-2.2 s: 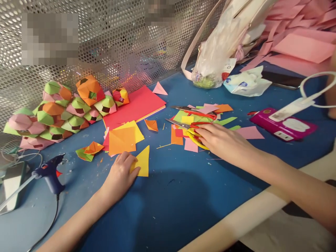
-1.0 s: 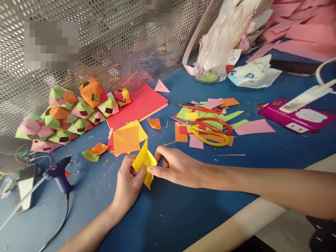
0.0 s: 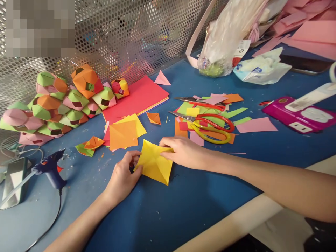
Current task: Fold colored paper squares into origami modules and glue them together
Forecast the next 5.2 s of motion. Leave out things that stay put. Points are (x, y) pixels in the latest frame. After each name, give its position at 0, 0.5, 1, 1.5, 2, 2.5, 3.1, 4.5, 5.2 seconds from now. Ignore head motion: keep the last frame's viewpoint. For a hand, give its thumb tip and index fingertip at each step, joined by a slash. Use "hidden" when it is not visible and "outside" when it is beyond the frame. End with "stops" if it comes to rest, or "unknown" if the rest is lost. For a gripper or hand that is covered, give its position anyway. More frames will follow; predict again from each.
yellow origami paper square: (155, 162) (156, 172) (154, 172) (153, 172) (154, 171) (155, 170) (155, 170) (157, 170) (164, 166)
left hand: (139, 166)/(140, 155) (135, 166)/(142, 168) (134, 167)/(140, 172) (134, 167)/(140, 172) (134, 167)/(139, 171) (133, 168)/(139, 171) (133, 168)/(139, 171) (143, 173)/(150, 168) (162, 180)/(167, 169)
right hand: (162, 153)/(166, 152) (165, 160)/(151, 161) (163, 172)/(161, 174) (166, 173)/(165, 176) (169, 173)/(167, 176) (170, 173)/(169, 174) (171, 182)/(168, 179) (173, 181)/(171, 183) (178, 155)/(188, 159)

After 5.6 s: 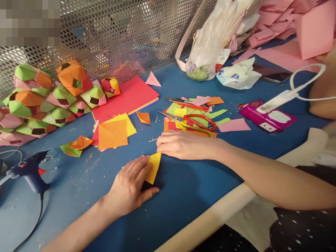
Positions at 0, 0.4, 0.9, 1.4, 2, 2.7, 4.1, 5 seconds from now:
yellow origami paper square: (153, 167) (136, 158) (140, 160) (138, 145) (131, 153) (128, 153) (145, 164) (150, 165)
left hand: (157, 190)/(154, 166) (137, 164)/(138, 169) (140, 166)/(142, 165) (111, 151)/(113, 148) (122, 154)/(127, 155) (117, 152)/(125, 149) (133, 171)/(139, 155) (131, 180)/(142, 180)

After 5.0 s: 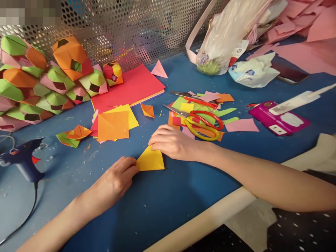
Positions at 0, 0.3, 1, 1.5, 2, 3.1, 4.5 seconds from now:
yellow origami paper square: (151, 160) (151, 160) (151, 160) (149, 158) (155, 159) (137, 171) (131, 147)
left hand: (131, 174)/(142, 175) (131, 174)/(139, 177) (131, 174)/(138, 178) (131, 168)/(141, 163) (151, 180)/(156, 171) (134, 161)/(131, 173) (124, 138)/(131, 138)
right hand: (157, 144)/(153, 150) (159, 144)/(155, 151) (161, 148)/(157, 154) (165, 164)/(170, 172) (159, 148)/(153, 151) (144, 159)/(147, 161) unknown

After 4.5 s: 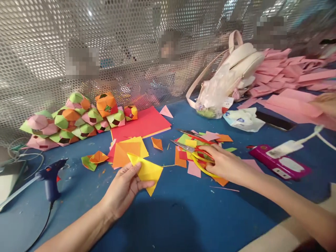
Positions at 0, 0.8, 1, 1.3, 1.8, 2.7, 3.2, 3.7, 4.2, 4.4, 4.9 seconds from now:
yellow origami paper square: (148, 173) (148, 177) (149, 179) (150, 181) (150, 182) (156, 195) (157, 193) (134, 157) (110, 143) (118, 148) (124, 157)
scissors with yellow and red handles: hidden (183, 188) (183, 191) (185, 191) (182, 191) (182, 196) (183, 181) (186, 152) (194, 157) stops
left hand: (142, 164)/(148, 165) (142, 166)/(150, 170) (143, 167)/(152, 173) (145, 168)/(153, 172) (145, 169)/(154, 170) (150, 176)/(163, 183) (150, 176)/(163, 179) (130, 155)/(132, 154) (105, 141)/(106, 140) (114, 146)/(116, 144) (120, 153)/(123, 150)

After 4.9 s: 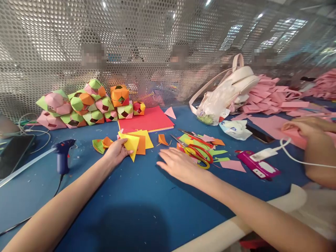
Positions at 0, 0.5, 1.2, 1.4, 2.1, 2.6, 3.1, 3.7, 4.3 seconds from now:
yellow origami paper square: (131, 144) (135, 145) (150, 161) (153, 162) (153, 159) (154, 161) (158, 169) (156, 169) (155, 167)
left hand: (129, 140)/(131, 138) (130, 137)/(136, 138) (149, 160)/(152, 152) (151, 162)/(153, 154) (152, 160)/(154, 151) (152, 155)/(153, 150) (158, 161)/(157, 166) (157, 160)/(157, 162) (148, 160)/(157, 160)
right hand: (159, 164)/(159, 158) (153, 155)/(151, 151) (158, 151)/(159, 152) (157, 153)/(159, 153) (159, 151)/(157, 148) (159, 153)/(158, 152) (158, 157)/(162, 160) (161, 158)/(161, 161) (164, 158)/(157, 162)

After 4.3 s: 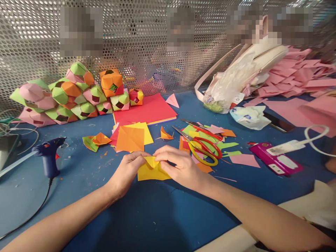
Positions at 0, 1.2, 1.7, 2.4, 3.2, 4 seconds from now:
left hand: (145, 161)/(155, 160) (148, 165)/(155, 159) (153, 159)/(161, 157) (151, 163)/(157, 165) (150, 161)/(150, 166) (152, 157)/(146, 158)
right hand: (163, 159)/(155, 164) (159, 159)/(156, 161) (160, 157)/(156, 161) (159, 161)/(152, 157) (161, 158)/(156, 157) (159, 154)/(158, 156)

